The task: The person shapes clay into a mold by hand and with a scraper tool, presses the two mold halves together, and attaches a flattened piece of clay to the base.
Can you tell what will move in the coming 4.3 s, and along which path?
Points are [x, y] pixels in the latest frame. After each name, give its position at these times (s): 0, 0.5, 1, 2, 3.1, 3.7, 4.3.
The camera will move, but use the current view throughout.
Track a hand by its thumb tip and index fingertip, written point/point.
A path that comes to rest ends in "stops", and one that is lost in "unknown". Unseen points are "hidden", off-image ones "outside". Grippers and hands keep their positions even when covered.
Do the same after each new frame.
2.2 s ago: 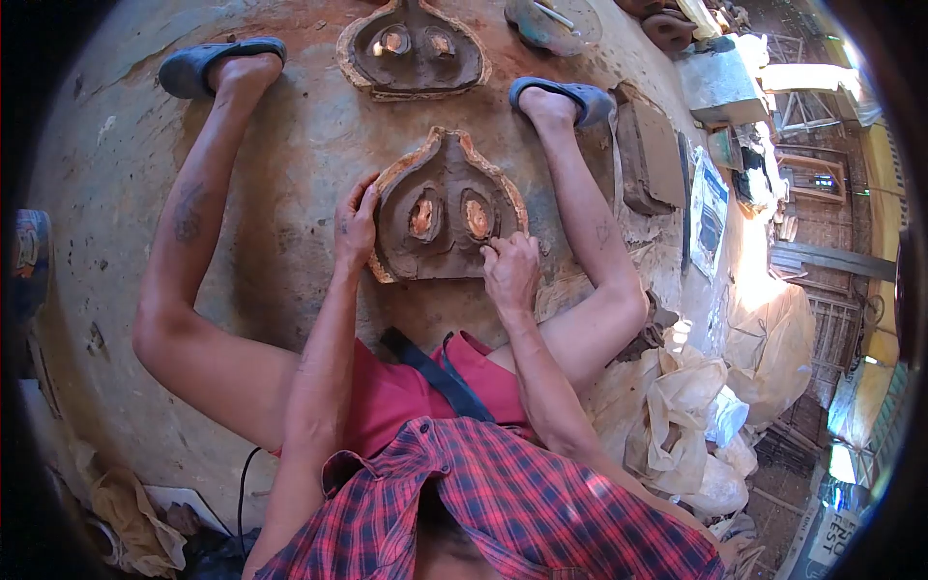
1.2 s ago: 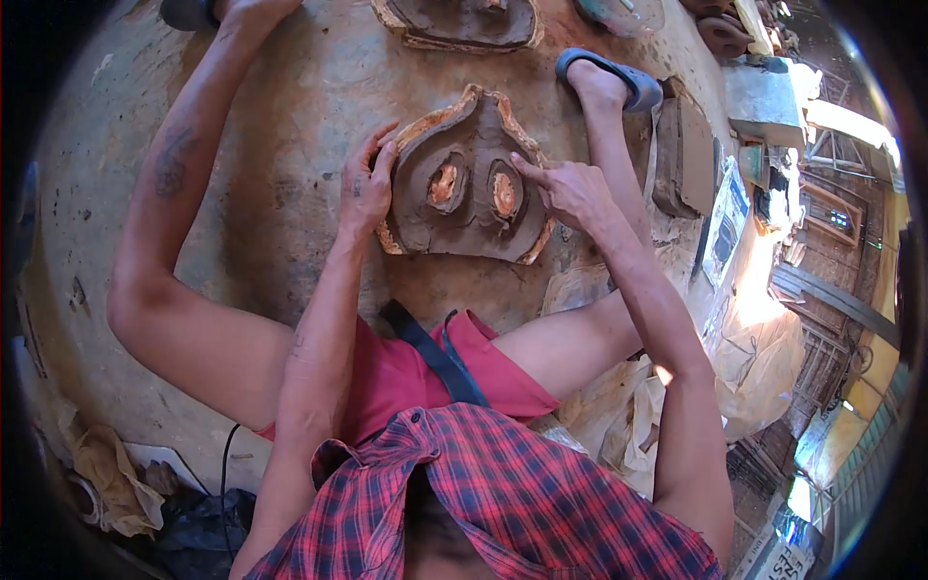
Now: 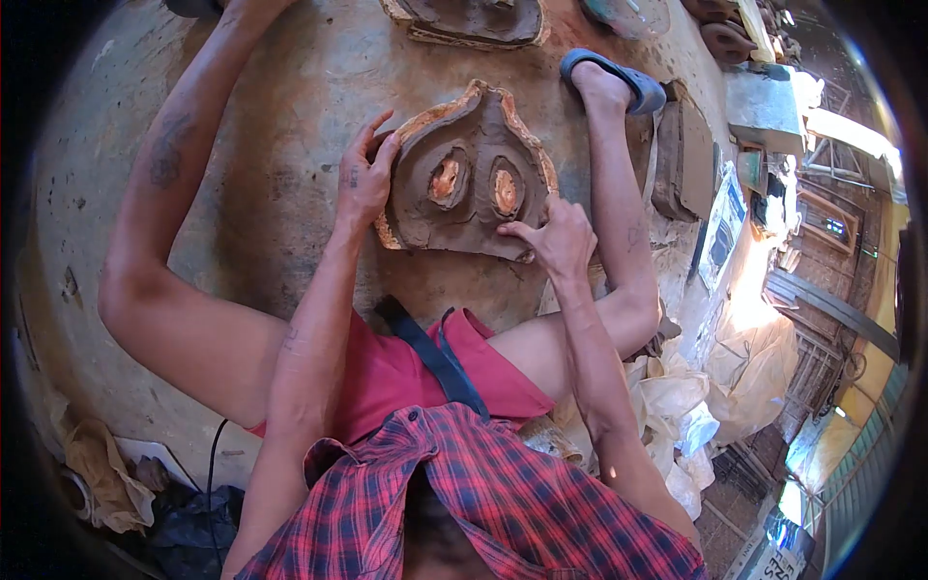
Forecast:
left hand: [394, 135]/[390, 112] [395, 135]/[388, 111] [395, 136]/[390, 113] [395, 135]/[387, 111] [392, 139]/[385, 110] [393, 136]/[381, 107] [402, 113]/[392, 81]
right hand: [504, 226]/[548, 216] [505, 217]/[546, 199] [497, 169]/[492, 140] [535, 234]/[527, 220] [557, 196]/[523, 170] [553, 203]/[565, 189] [561, 146]/[572, 164]

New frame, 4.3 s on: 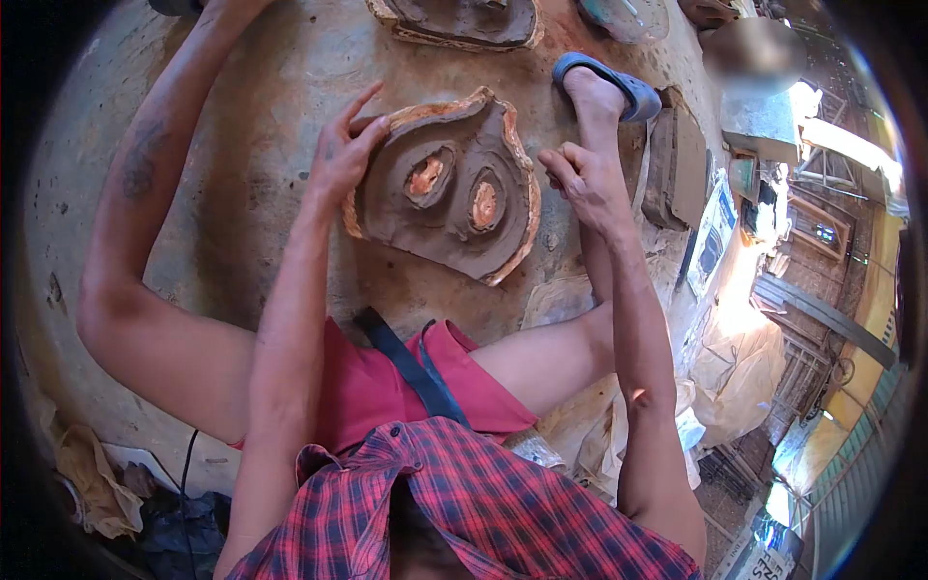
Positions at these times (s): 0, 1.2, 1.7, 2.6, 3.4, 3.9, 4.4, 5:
clay-lined plaster mold half: [448, 186] [422, 193] [435, 203] [409, 195] [405, 203] [411, 249] [377, 145] [413, 135]
left hand: [384, 118]/[374, 83] [412, 96]/[420, 49] [378, 132]/[370, 89] [413, 82]/[414, 54] [320, 244]/[330, 239] [286, 156]/[321, 177] [275, 93]/[306, 146] [295, 29]/[286, 57]
right hand: [551, 155]/[562, 175] [493, 272]/[477, 234] [413, 319]/[400, 282] [655, 324]/[669, 314] [498, 175]/[490, 181] [516, 291]/[538, 254] [502, 86]/[520, 93] outside/[571, 19]

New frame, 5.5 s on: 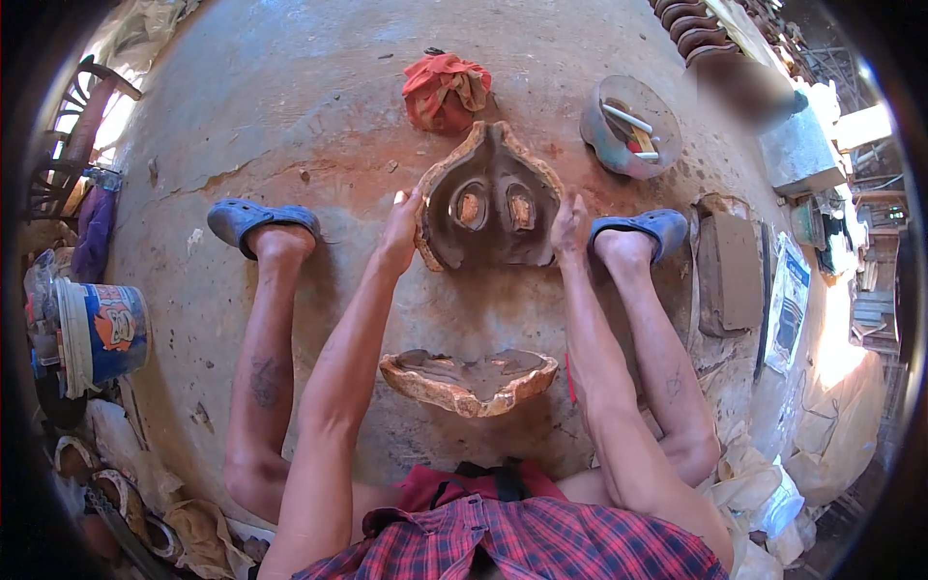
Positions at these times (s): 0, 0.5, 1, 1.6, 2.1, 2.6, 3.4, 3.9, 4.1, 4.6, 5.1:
clay-lined plaster mold half: [468, 383] [468, 383] [468, 383] [463, 392] [463, 387] [474, 399] [469, 409] [464, 396] [465, 422] [466, 399] [464, 391]
clay-lined plaster mold half: [490, 203] [492, 282] [473, 325] [466, 342] [468, 343] [478, 350] [473, 352] [451, 323] [443, 346] hidden hidden
left hand: [415, 187]/[426, 192] [403, 272]/[434, 253] [397, 327]/[423, 296] [362, 352]/[409, 314] [341, 340]/[402, 319] [471, 415]/[442, 331] [462, 410]/[431, 347] [444, 392]/[405, 333] [446, 409]/[415, 365] [435, 367]/[409, 369] [437, 369]/[415, 367]
right hand: [569, 185]/[562, 202] [588, 297]/[561, 274] [570, 332]/[536, 309] [569, 347]/[538, 322] [579, 347]/[536, 323] [507, 422]/[524, 331] [491, 420]/[528, 350] [549, 384]/[544, 332] [552, 385]/[540, 364] [528, 346]/[536, 367] [528, 353]/[527, 370]

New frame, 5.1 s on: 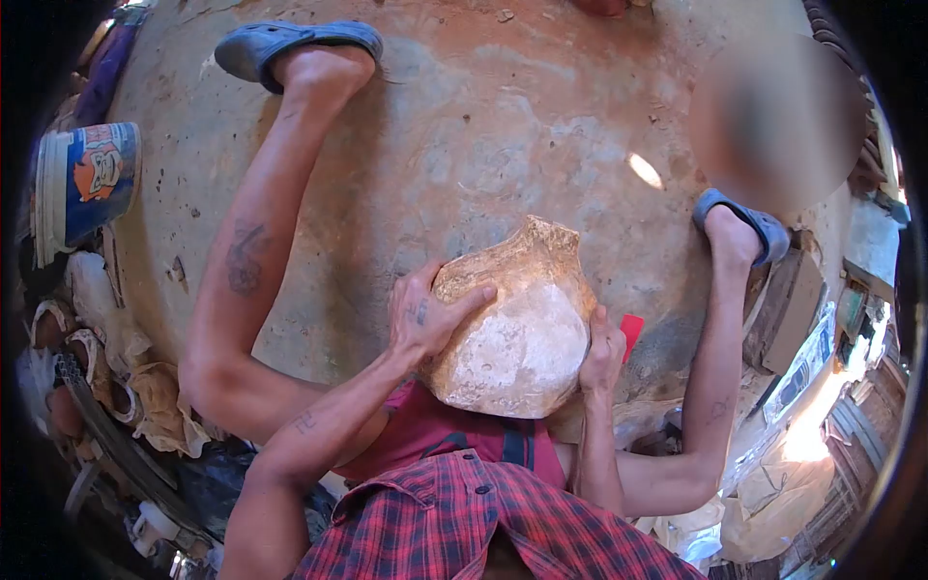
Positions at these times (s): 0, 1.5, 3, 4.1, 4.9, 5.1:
clay-lined plaster mold half: [512, 326] [532, 321] [526, 323] [572, 153] stops
clay-lined plaster mold half: hidden hidden hidden [551, 224] [575, 247] [575, 247]
left hand: [492, 292]/[456, 273] [465, 264]/[446, 263] [458, 285]/[439, 252] [486, 127]/[459, 123] [434, 262]/[406, 216] [434, 261]/[408, 217]
right hand: [599, 306]/[582, 320] [477, 357]/[460, 365] [550, 409]/[546, 389] [744, 358]/[752, 326] [682, 458]/[709, 486] [686, 459]/[708, 479]

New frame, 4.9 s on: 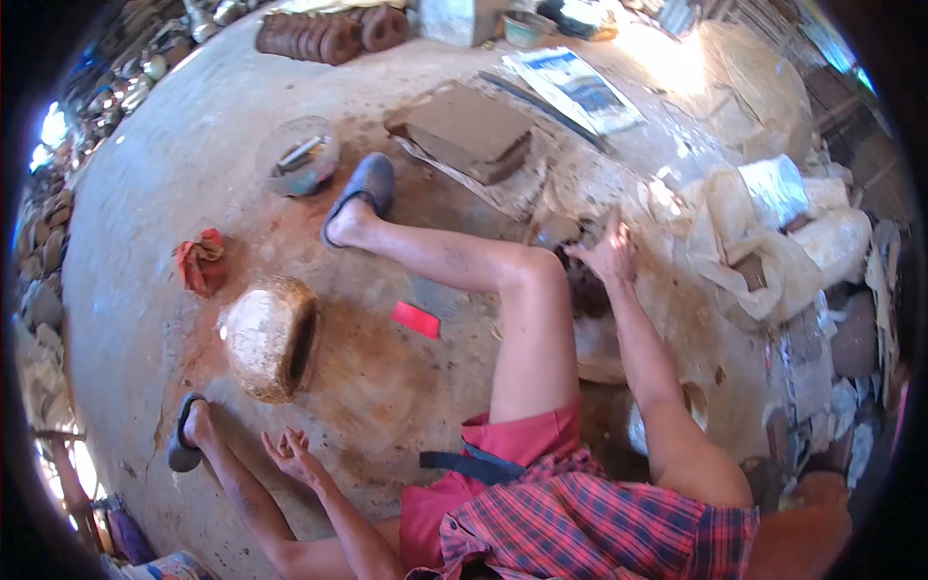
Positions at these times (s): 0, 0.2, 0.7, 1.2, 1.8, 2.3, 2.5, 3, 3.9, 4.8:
lump of brown clay: hidden hidden [614, 217] [605, 201] hidden hidden hidden [650, 214] [377, 399] [308, 499]
left hand: [287, 431]/[264, 432] [289, 431]/[267, 431] [292, 432]/[274, 430] [284, 432]/[270, 427] [293, 427]/[277, 421] [291, 429]/[277, 423] [286, 431]/[269, 423] [286, 426]/[266, 417] [340, 371]/[367, 352] [241, 469]/[265, 400]
right hand: [572, 251]/[621, 206] [581, 244]/[617, 207] [604, 219]/[624, 215] [603, 199]/[615, 192] [588, 247]/[632, 230] [598, 260]/[625, 242] [615, 255]/[628, 247] [642, 242]/[653, 236] [371, 356]/[385, 310] [323, 554]/[246, 483]

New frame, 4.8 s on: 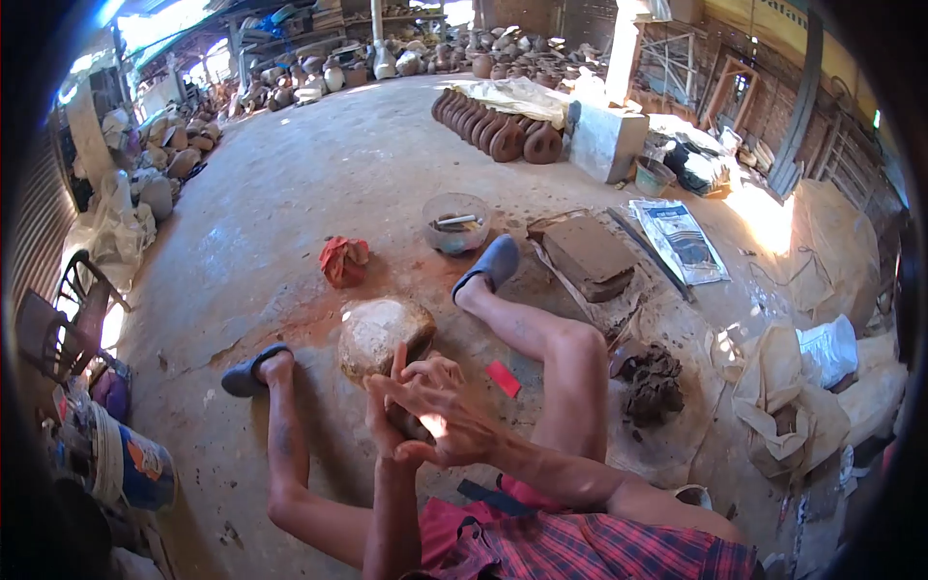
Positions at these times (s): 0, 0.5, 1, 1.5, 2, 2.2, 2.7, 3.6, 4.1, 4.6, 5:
lump of brown clay: [407, 419] [371, 358] [517, 251] [513, 331] [513, 309] [513, 302] [511, 304] [506, 310] [502, 314] [520, 305] [500, 301]
left hand: [366, 378]/[409, 349] [361, 332]/[375, 341] [416, 234]/[411, 209] [385, 331]/[357, 320] stops
right hand: [395, 457]/[378, 380] [416, 381]/[425, 252] [504, 248]/[514, 247] [497, 331]/[516, 309] [494, 357]/[512, 320] [503, 287]/[528, 267] [503, 294]/[527, 273] [500, 359]/[519, 329] [501, 324]/[510, 299] [523, 295]/[540, 314] [491, 254]/[516, 231]

